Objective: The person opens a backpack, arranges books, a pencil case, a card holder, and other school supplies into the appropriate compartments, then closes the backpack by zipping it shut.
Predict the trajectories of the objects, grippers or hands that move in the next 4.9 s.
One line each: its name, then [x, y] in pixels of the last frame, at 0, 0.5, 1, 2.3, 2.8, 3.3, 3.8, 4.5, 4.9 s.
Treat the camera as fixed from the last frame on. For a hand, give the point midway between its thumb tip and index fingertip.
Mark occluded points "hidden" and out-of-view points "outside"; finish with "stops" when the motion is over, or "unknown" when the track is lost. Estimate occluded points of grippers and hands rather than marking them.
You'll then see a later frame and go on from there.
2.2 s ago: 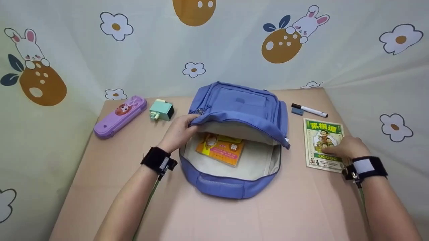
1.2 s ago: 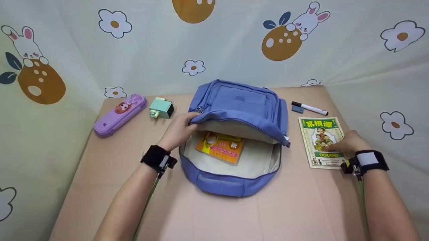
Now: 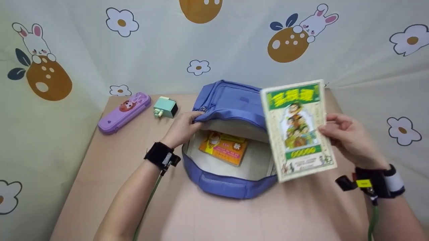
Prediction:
green and cream illustrated book: [298, 131] [238, 182] [231, 155] [226, 143] [228, 146] [228, 146] [228, 146] hidden hidden
left hand: [204, 121] [205, 119] [206, 119] [206, 120] [205, 120] [205, 121] [203, 124] [198, 144] [198, 152]
right hand: [315, 128] [249, 169] [248, 157] [246, 145] [255, 151] [283, 150] [281, 145] [275, 159] [271, 168]

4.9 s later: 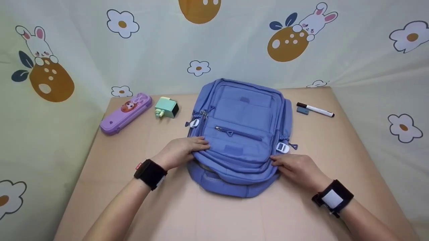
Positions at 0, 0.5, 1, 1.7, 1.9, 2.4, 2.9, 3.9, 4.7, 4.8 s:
left hand: [199, 151] [207, 160] [252, 184] [256, 175] stops
right hand: [272, 167] [271, 171] [271, 170] [276, 163] [289, 147] [286, 146] [287, 148] [286, 165] [286, 174] [284, 177]

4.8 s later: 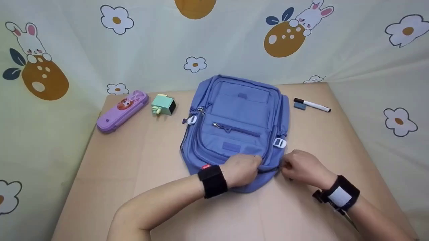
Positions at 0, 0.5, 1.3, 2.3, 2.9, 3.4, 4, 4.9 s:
left hand: [254, 169] [253, 173] [233, 166] [233, 166] [225, 171] [215, 167] stops
right hand: [282, 172] [277, 176] [277, 177] [254, 181] [252, 181] [251, 180] [239, 181] [240, 172]

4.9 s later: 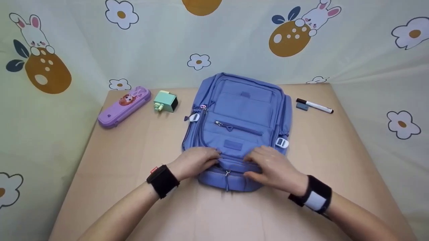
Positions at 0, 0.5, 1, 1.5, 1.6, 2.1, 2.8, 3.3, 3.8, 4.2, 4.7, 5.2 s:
left hand: [217, 163] [217, 162] [217, 162] [226, 181] [226, 179] [215, 175] [202, 173] [198, 171] [200, 170] [199, 171] [191, 168] [177, 155]
right hand: [242, 171] [255, 173] [253, 171] [253, 171] [253, 171] [253, 170] [253, 171] [247, 171] [222, 172] stops

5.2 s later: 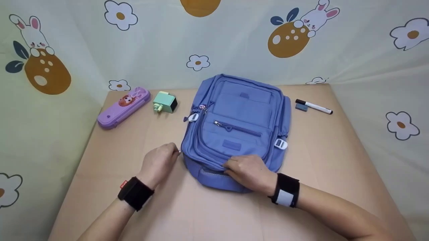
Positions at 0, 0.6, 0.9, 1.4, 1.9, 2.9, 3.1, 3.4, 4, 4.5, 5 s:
left hand: [176, 156] [175, 156] [175, 156] [174, 153] [175, 144] [176, 142] [176, 142] [177, 140] [181, 127] [183, 120] [183, 120]
right hand: [221, 172] [215, 171] [207, 171] [209, 168] [209, 169] [202, 168] [200, 169] [203, 165] [203, 168] stops

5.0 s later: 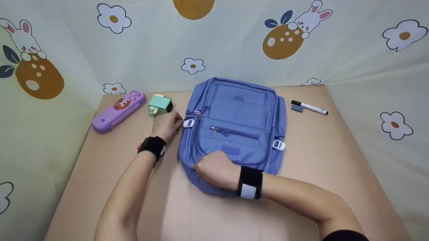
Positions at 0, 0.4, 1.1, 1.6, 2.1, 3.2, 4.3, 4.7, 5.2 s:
left hand: [179, 123] [179, 123] [192, 116] [196, 115] [194, 116] [191, 121] [190, 124] [189, 125] [187, 133]
right hand: [199, 173] [199, 173] [198, 165] [211, 131] [204, 122] [203, 124] [203, 149] [204, 153] [204, 153]

